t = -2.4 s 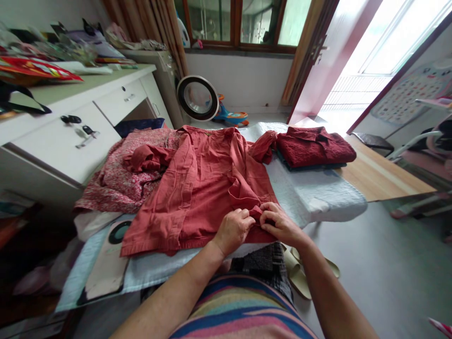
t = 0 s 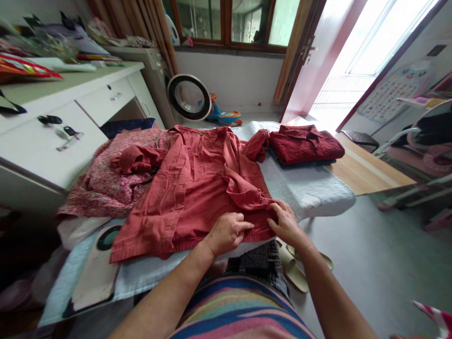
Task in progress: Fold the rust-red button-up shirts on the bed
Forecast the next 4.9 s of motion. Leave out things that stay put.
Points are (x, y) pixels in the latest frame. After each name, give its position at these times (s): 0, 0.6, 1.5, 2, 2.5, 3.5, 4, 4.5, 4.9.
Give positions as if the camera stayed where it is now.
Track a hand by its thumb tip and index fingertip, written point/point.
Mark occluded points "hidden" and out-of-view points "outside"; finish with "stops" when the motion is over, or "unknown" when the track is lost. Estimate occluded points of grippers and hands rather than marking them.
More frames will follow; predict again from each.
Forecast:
left hand: (245, 232)/(254, 228) (238, 216)/(243, 213) (240, 225)/(235, 204) (235, 197)/(237, 192) (244, 205)/(238, 190) (252, 222)/(250, 195) (251, 221)/(250, 195) (245, 213)/(249, 195) (247, 217)/(250, 219)
right hand: (271, 220)/(266, 211) (253, 199)/(247, 196) (239, 210)/(234, 193) (237, 225)/(235, 203) (245, 234)/(251, 209) (257, 241)/(261, 217) (263, 244)/(262, 229) (255, 249)/(253, 223) (265, 234)/(255, 231)

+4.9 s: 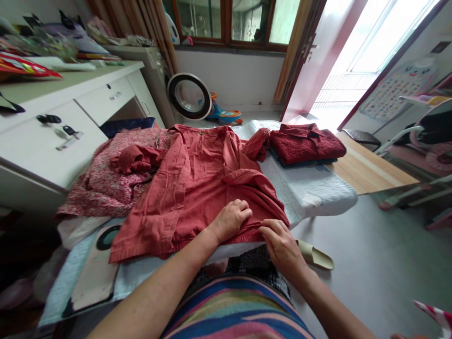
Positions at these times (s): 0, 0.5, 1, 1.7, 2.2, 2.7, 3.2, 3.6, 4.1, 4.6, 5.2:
left hand: (247, 216)/(250, 219) (246, 216)/(249, 219) (254, 229)/(254, 210) (249, 230)/(242, 202) (175, 214)/(177, 203) (118, 194)/(123, 184) (85, 189)/(89, 182) (140, 203)/(150, 198) (146, 207)/(148, 202) (118, 186)/(114, 185) (199, 217)/(204, 218)
right hand: (265, 234)/(255, 230) (257, 221)/(255, 227) (261, 231)/(254, 227) (257, 232)/(255, 216) (219, 222)/(219, 223) (190, 206)/(183, 205) (186, 215)/(182, 213) (199, 196)/(196, 199) (196, 197)/(185, 192) (195, 207)/(195, 212) (188, 199)/(191, 197)

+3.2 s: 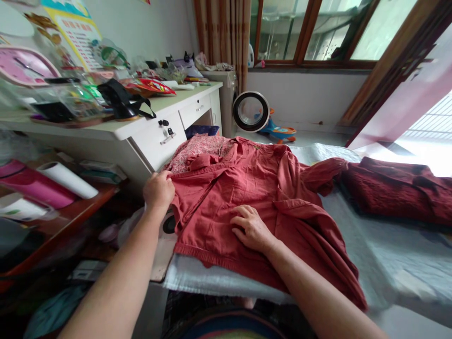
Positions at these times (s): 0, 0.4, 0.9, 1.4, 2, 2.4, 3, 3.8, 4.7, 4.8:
left hand: (170, 179)/(172, 173) (200, 202)/(207, 199) (203, 208)/(204, 203) (194, 186)/(189, 183) (247, 239)/(252, 243) (230, 232)/(235, 225) (218, 221)/(214, 217) (241, 231)/(245, 216) (215, 209)/(215, 207) (199, 204)/(204, 199)
right hand: (233, 230)/(231, 226) (252, 216)/(248, 219) (248, 215)/(238, 207) (243, 224)/(242, 229) (239, 215)/(241, 212) (244, 205)/(247, 215) (255, 202)/(250, 204) (253, 203)/(244, 200) (253, 206)/(250, 197) (253, 206)/(251, 197)

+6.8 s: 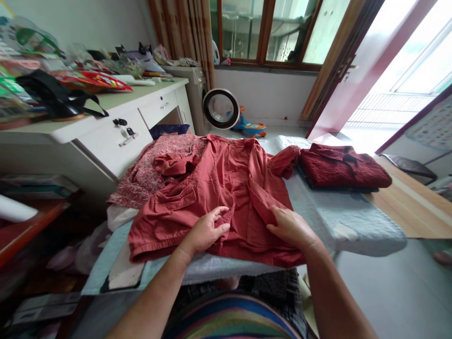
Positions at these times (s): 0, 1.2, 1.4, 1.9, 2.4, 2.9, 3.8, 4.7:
left hand: (229, 225)/(230, 210) (226, 230)/(228, 221) (229, 227)/(227, 221) (233, 235)/(227, 225) (233, 234)/(227, 224) (233, 234)/(228, 226) (229, 223)/(231, 223) (235, 219)/(234, 220)
right hand: (271, 224)/(269, 217) (242, 257)/(229, 256) (252, 248)/(243, 240) (259, 243)/(255, 246) (311, 252)/(304, 253) (317, 256)/(314, 256) (241, 223)/(239, 225) (238, 222)/(235, 217)

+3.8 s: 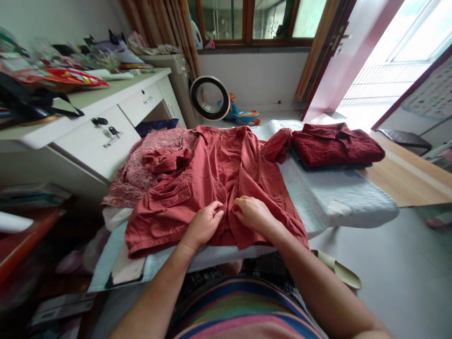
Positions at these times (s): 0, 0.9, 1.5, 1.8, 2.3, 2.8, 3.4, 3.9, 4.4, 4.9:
left hand: (224, 212)/(227, 211) (229, 207)/(229, 207) (226, 206)/(228, 206) (227, 208)/(227, 206) (231, 212)/(227, 210) (229, 212)/(230, 208) (231, 210)/(228, 212) (227, 208)/(226, 214) (230, 209)/(232, 211) (226, 228)/(229, 222)
right hand: (237, 210)/(235, 212) (233, 209)/(230, 205) (232, 209)/(229, 206) (232, 209)/(228, 207) (234, 209)/(229, 208) (230, 208)/(228, 207) (232, 206)/(232, 205) (232, 205)/(231, 204) (236, 209)/(229, 206) (265, 199)/(260, 187)

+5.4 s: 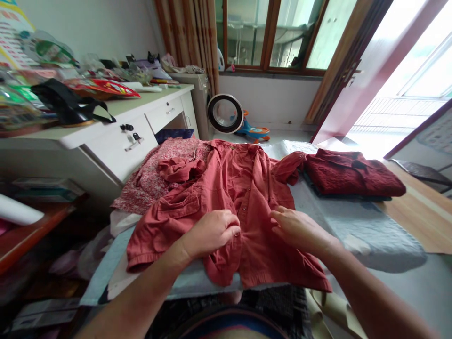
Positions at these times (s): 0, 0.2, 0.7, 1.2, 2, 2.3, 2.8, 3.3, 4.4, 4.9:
left hand: (239, 228)/(241, 234) (240, 203)/(239, 206) (234, 205)/(228, 202) (239, 195)/(239, 198) (239, 198)/(240, 198) (243, 200)/(239, 200) (243, 202)/(239, 203) (244, 206)/(239, 204) (239, 197)/(239, 195) (241, 202)/(241, 202)
right hand: (276, 226)/(271, 226) (256, 205)/(249, 211) (246, 210)/(244, 210) (247, 208)/(246, 208) (243, 200)/(243, 199) (241, 200)/(242, 200) (237, 197)/(242, 200) (241, 202)/(243, 200) (242, 195)/(242, 194) (253, 191)/(247, 189)

